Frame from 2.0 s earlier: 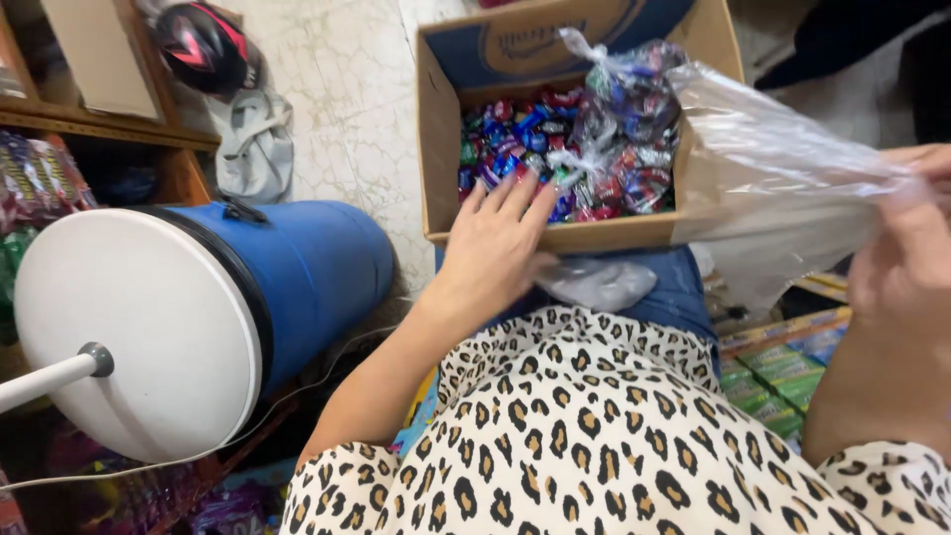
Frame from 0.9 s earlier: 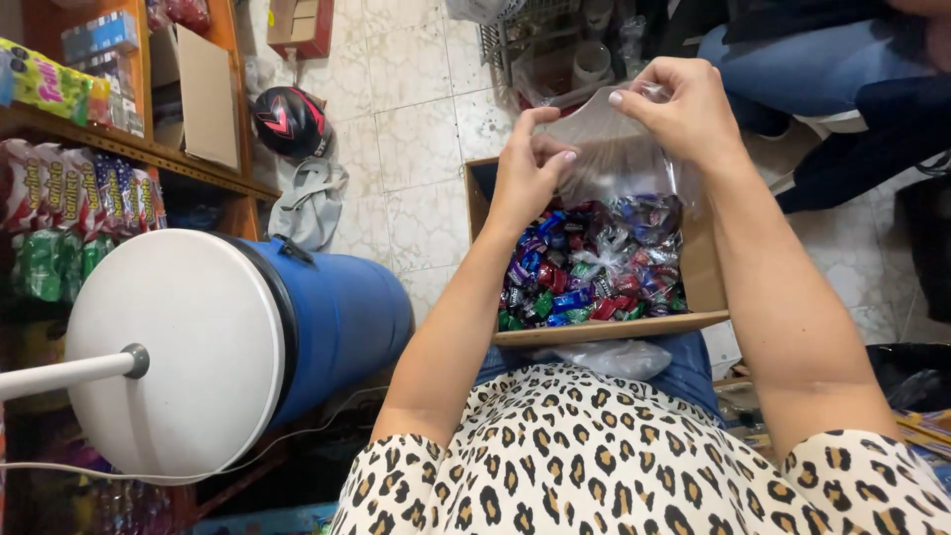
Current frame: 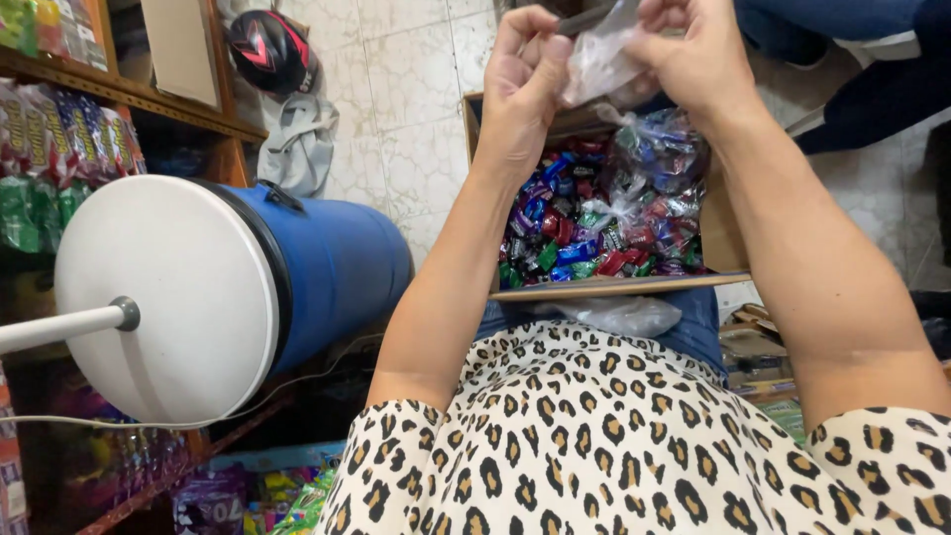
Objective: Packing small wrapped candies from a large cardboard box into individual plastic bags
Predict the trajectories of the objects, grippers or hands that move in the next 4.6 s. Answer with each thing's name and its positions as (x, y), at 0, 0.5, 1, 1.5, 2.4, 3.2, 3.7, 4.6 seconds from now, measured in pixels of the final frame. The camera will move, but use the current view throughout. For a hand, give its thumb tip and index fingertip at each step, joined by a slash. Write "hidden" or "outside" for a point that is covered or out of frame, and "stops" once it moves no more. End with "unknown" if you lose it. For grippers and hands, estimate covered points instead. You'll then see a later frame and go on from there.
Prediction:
clear plastic bag: (602, 62) (555, 76) (603, 87) (587, 63) (578, 103) (574, 107) (589, 135) (601, 109)
handful of blue, red and black candies: hidden hidden hidden (624, 90) (612, 76) (592, 110) hidden hidden
left hand: (576, 57)/(553, 30) (507, 73)/(510, 59) (590, 109)/(616, 111) (567, 100)/(591, 114) (562, 80)/(594, 39) (562, 95)/(593, 49) (552, 96)/(578, 110) (581, 75)/(575, 33)
right hand: (629, 40)/(641, 24) (580, 141)/(587, 138) (570, 242)/(551, 247) (625, 131)/(620, 104) (611, 96)/(588, 38) (593, 105)/(584, 87) (615, 156)/(597, 120) (603, 127)/(601, 95)

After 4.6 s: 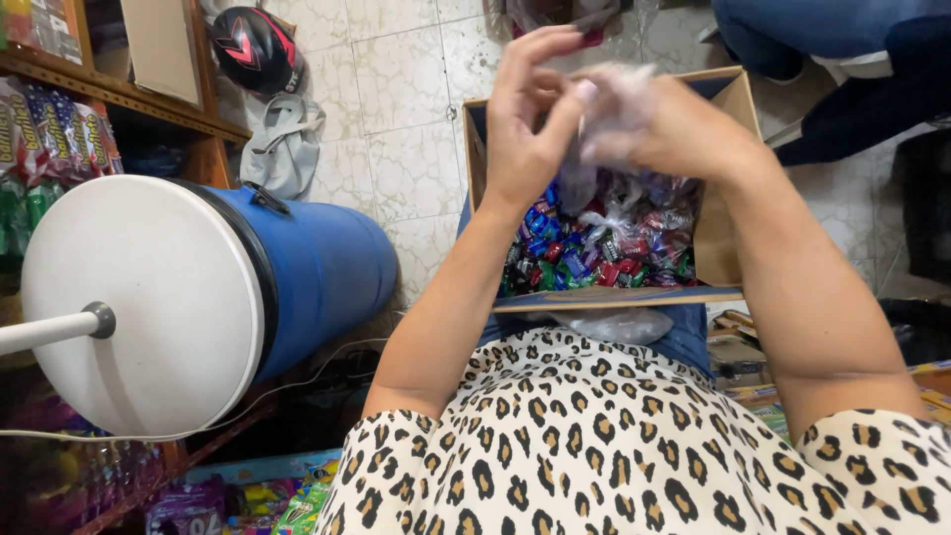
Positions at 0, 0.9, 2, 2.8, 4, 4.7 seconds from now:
clear plastic bag: (602, 122) (627, 77) (619, 66) (596, 87) (594, 66) (600, 66)
handful of blue, red and black candies: hidden (595, 76) (588, 70) (566, 105) (567, 91) (569, 92)
left hand: (585, 89)/(581, 47) (591, 96)/(582, 82) (582, 90)/(577, 63) (586, 83)/(578, 95) (578, 78)/(573, 77) (575, 61)/(581, 56)
right hand: (601, 139)/(601, 108) (607, 105)/(602, 68) (608, 95)/(605, 63) (605, 87)/(604, 78) (630, 67)/(617, 28) (641, 44)/outside

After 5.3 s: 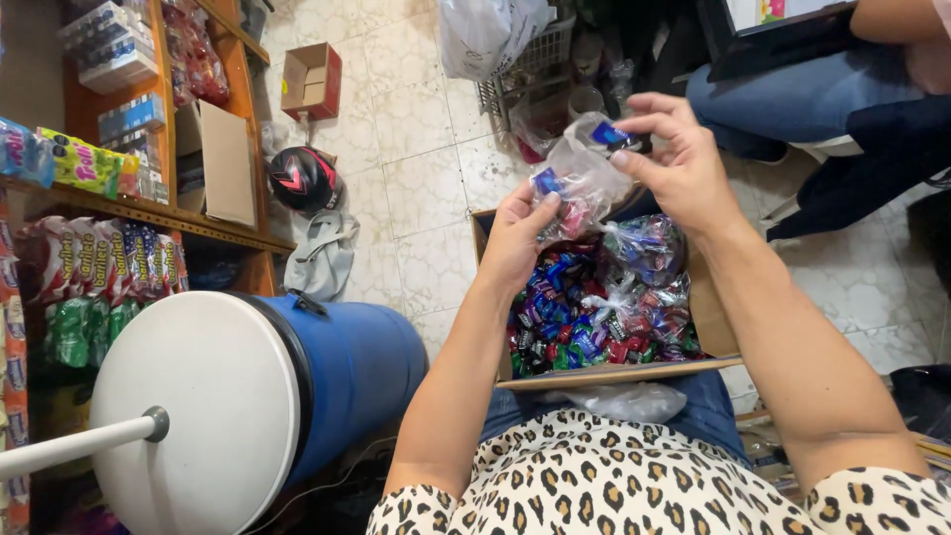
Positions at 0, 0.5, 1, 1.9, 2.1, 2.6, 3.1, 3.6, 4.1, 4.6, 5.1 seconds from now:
clear plastic bag: (582, 178) (599, 183) (590, 184) (594, 167) (592, 167) (592, 168) (584, 221) (559, 216) (558, 216) (556, 204) (570, 216)
handful of blue, red and black candies: (560, 204) (566, 217) (553, 222) (557, 205) (555, 204) (551, 217) hidden hidden hidden hidden hidden
handful of blue and black candies: hidden hidden hidden hidden hidden hidden hidden hidden hidden (559, 273) (588, 194)
left hand: (559, 197)/(565, 177) (587, 227)/(574, 189) (569, 207)/(562, 207) (564, 200)/(560, 191) (560, 194)/(556, 185) (514, 172)/(567, 174) (574, 211)/(570, 225) (523, 218)/(540, 191) (524, 211)/(538, 195) (526, 213)/(538, 185) (554, 226)/(559, 176)
right hand: (615, 159)/(615, 132) (624, 146)/(633, 112) (611, 150)/(621, 116) (627, 139)/(634, 107) (631, 139)/(637, 109) (627, 141)/(633, 111) (585, 207)/(562, 184) (580, 246)/(577, 244) (573, 316)/(544, 293) (557, 298)/(554, 299) (566, 200)/(577, 174)

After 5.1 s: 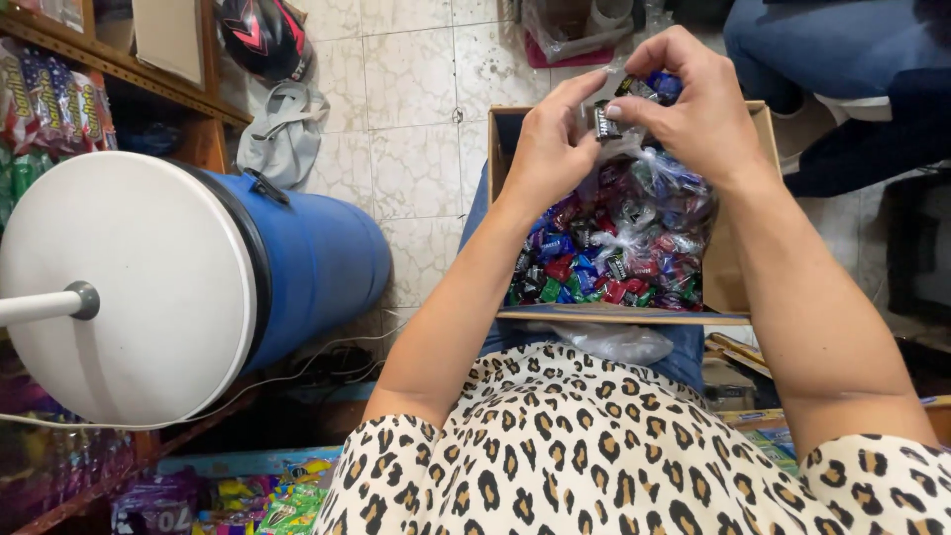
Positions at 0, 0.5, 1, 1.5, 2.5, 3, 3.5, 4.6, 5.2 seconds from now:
clear plastic bag: (606, 126) (600, 137) (600, 128) (596, 105) (603, 133) (596, 125) (604, 137) (602, 110) (600, 138)
handful of blue and black candies: (639, 101) (609, 112) hidden hidden hidden hidden hidden hidden hidden
handful of blue and red candies: hidden hidden hidden hidden hidden (647, 150) (669, 92) hidden hidden
handful of green and black candies: hidden hidden hidden hidden hidden hidden hidden (599, 214) (646, 108)
left hand: (584, 135)/(605, 73) (587, 132)/(603, 65) (566, 121)/(581, 71) (562, 118)/(575, 63) (567, 126)/(588, 69) (572, 122)/(584, 64) (583, 131)/(611, 69) (566, 121)/(582, 67) (587, 132)/(611, 73)
right hand: (610, 105)/(633, 73) (633, 125)/(596, 80) (572, 263)/(568, 223) (589, 214)/(571, 203) (565, 279)/(538, 251) (647, 151)/(638, 143) (634, 71)/(619, 38) (580, 225)/(571, 227) (630, 85)/(614, 86)

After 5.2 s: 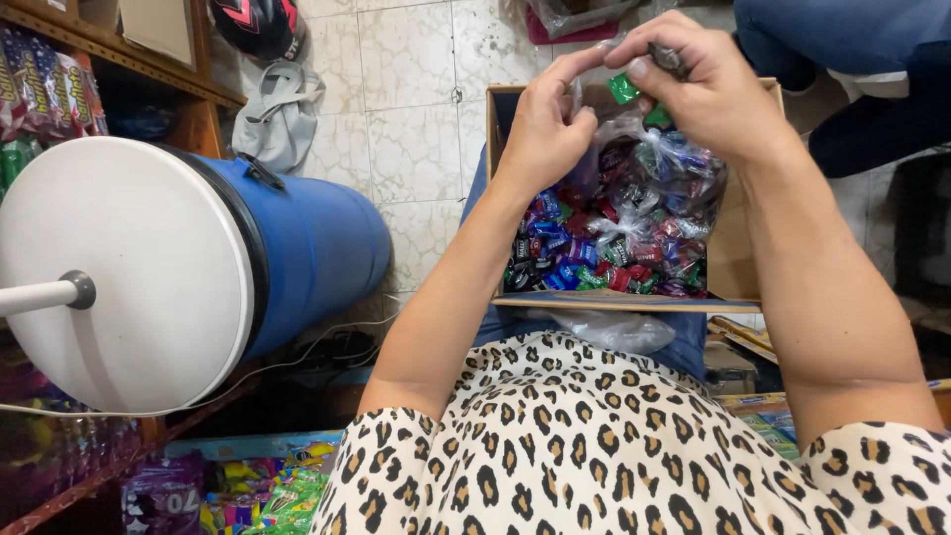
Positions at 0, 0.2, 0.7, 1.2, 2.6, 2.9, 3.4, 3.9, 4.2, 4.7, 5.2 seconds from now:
clear plastic bag: (597, 119) (599, 123) (599, 126) (603, 128) (596, 103) (608, 128) (600, 95) (599, 103) (597, 112) (605, 124) (604, 128)
handful of green and black candies: (645, 86) (645, 88) (650, 76) (639, 117) hidden hidden hidden hidden hidden hidden hidden
handful of blue and red candies: hidden hidden hidden hidden (608, 174) (620, 80) hidden hidden hidden hidden hidden
handful of green and blue candies: hidden hidden hidden hidden hidden hidden hidden (557, 220) (649, 110) (659, 78) (637, 78)
left hand: (584, 112)/(609, 48) (584, 112)/(611, 48) (587, 113)/(610, 48) (595, 128)/(631, 68) (567, 113)/(595, 57) (578, 122)/(608, 67) (566, 115)/(587, 56) (566, 114)/(587, 56) (576, 110)/(596, 53) (581, 119)/(617, 59) (587, 116)/(608, 57)
right hand: (628, 61)/(611, 62) (628, 58)/(608, 50) (613, 103)/(617, 34) (638, 28)/(631, 20) (621, 180)/(612, 164) (623, 90)/(632, 76) (577, 208)/(566, 203) (565, 237)/(547, 223) (622, 144)/(617, 147) (636, 83)/(614, 67) (619, 77)/(593, 58)

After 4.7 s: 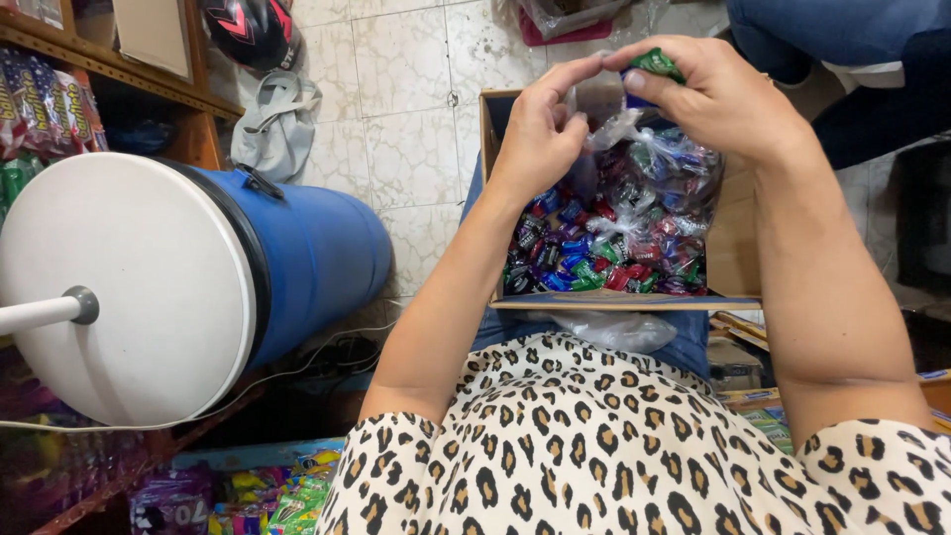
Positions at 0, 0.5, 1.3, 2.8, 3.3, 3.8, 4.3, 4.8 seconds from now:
clear plastic bag: (597, 122) (597, 126) (591, 151) (536, 17) (627, 103) (613, 108) (623, 74) (624, 67)
handful of green and blue candies: (649, 74) (627, 75) hidden hidden hidden hidden hidden hidden
left hand: (574, 118)/(607, 57) (580, 114)/(598, 55) (556, 97)/(571, 88) (594, 66)/(587, 55) (608, 68)/(644, 34) (595, 72)/(612, 54) (609, 74)/(597, 73) (631, 80)/(583, 88)
right hand: (627, 80)/(604, 65) (609, 75)/(583, 56) (601, 111)/(596, 80) (633, 85)/(632, 79) (639, 63)/(636, 29) (887, 80)/outside (618, 72)/(639, 46) (621, 85)/(674, 62)

